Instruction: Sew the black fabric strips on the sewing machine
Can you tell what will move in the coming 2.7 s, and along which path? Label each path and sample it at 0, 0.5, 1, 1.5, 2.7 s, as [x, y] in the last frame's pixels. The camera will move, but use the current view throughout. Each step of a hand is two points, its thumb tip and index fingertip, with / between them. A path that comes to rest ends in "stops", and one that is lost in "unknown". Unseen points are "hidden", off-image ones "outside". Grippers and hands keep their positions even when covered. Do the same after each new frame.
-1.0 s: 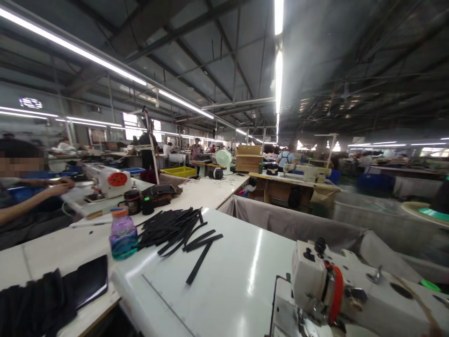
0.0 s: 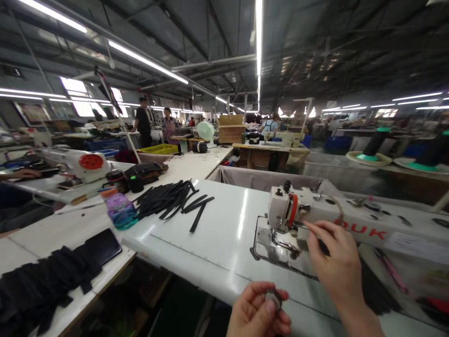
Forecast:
metal bobbin case with bobbin: [273, 301] [279, 319] [288, 334] outside outside
left hand: [273, 303]/[273, 289] [277, 325]/[262, 278] outside/[290, 308] outside/[296, 332] outside/[288, 322]
right hand: [310, 234]/[305, 219] [299, 312]/[284, 300] [303, 312]/[305, 335] [313, 294]/[316, 305] [290, 303]/[289, 307]

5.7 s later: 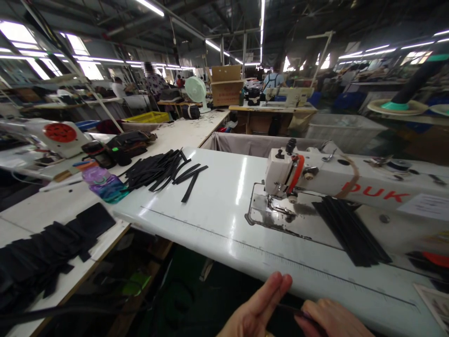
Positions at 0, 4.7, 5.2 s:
pink thread snips: hidden [402, 222] [390, 234]

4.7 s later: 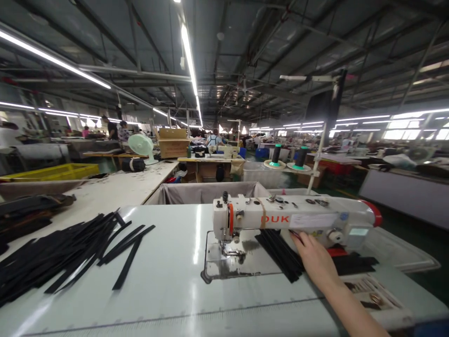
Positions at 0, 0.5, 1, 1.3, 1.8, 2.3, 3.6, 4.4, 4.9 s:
pink thread snips: [296, 235] [296, 246] stops
black fabric strip: hidden [273, 250] [234, 306] [227, 291] [225, 284] [227, 287] [222, 261] [221, 250] [221, 250]
right hand: [305, 245]/[292, 236] [280, 248]/[280, 256] [246, 313]/[232, 298] [233, 276]/[220, 275] [235, 280]/[218, 271] [236, 279]/[220, 272] [232, 271]/[224, 274] [234, 262]/[224, 257] [233, 262]/[224, 258]

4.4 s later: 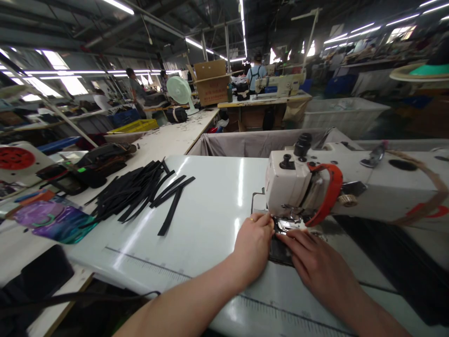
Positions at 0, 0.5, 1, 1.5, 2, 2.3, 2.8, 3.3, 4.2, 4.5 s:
black fabric strip: [274, 225] [274, 225] [271, 226] [236, 202] [278, 262] [278, 260] [278, 254] [277, 237] [275, 224] [275, 223]
left hand: [278, 229]/[279, 239] [277, 227]/[279, 238] [268, 215]/[267, 215] [258, 211]/[255, 212] [275, 239]/[273, 244] [276, 236]/[279, 245] [276, 231]/[277, 242] [274, 230]/[275, 240] [276, 232]/[278, 232] [276, 232]/[278, 235]
right hand: [295, 248]/[279, 236] [295, 248]/[278, 237] [295, 249]/[280, 241] [296, 250]/[280, 241] [288, 254]/[278, 246] [290, 254]/[278, 243] [294, 252]/[279, 239] [297, 259]/[281, 259] [296, 248]/[277, 231] [296, 247]/[277, 231]

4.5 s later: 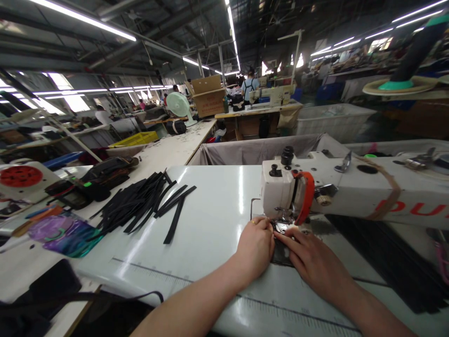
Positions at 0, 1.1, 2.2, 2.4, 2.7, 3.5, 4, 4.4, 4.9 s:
black fabric strip: [273, 227] [235, 196] stops
black fabric strip: hidden hidden [279, 273] [278, 264] [278, 260] [277, 254] [274, 241] [274, 229] [274, 228]
left hand: [274, 234]/[276, 237] [252, 216]/[252, 225] [272, 235]/[274, 240] [272, 234]/[275, 237] [273, 232]/[274, 236] [272, 229]/[274, 239] [272, 230]/[274, 240] [274, 232]/[276, 240] [274, 233]/[275, 236]

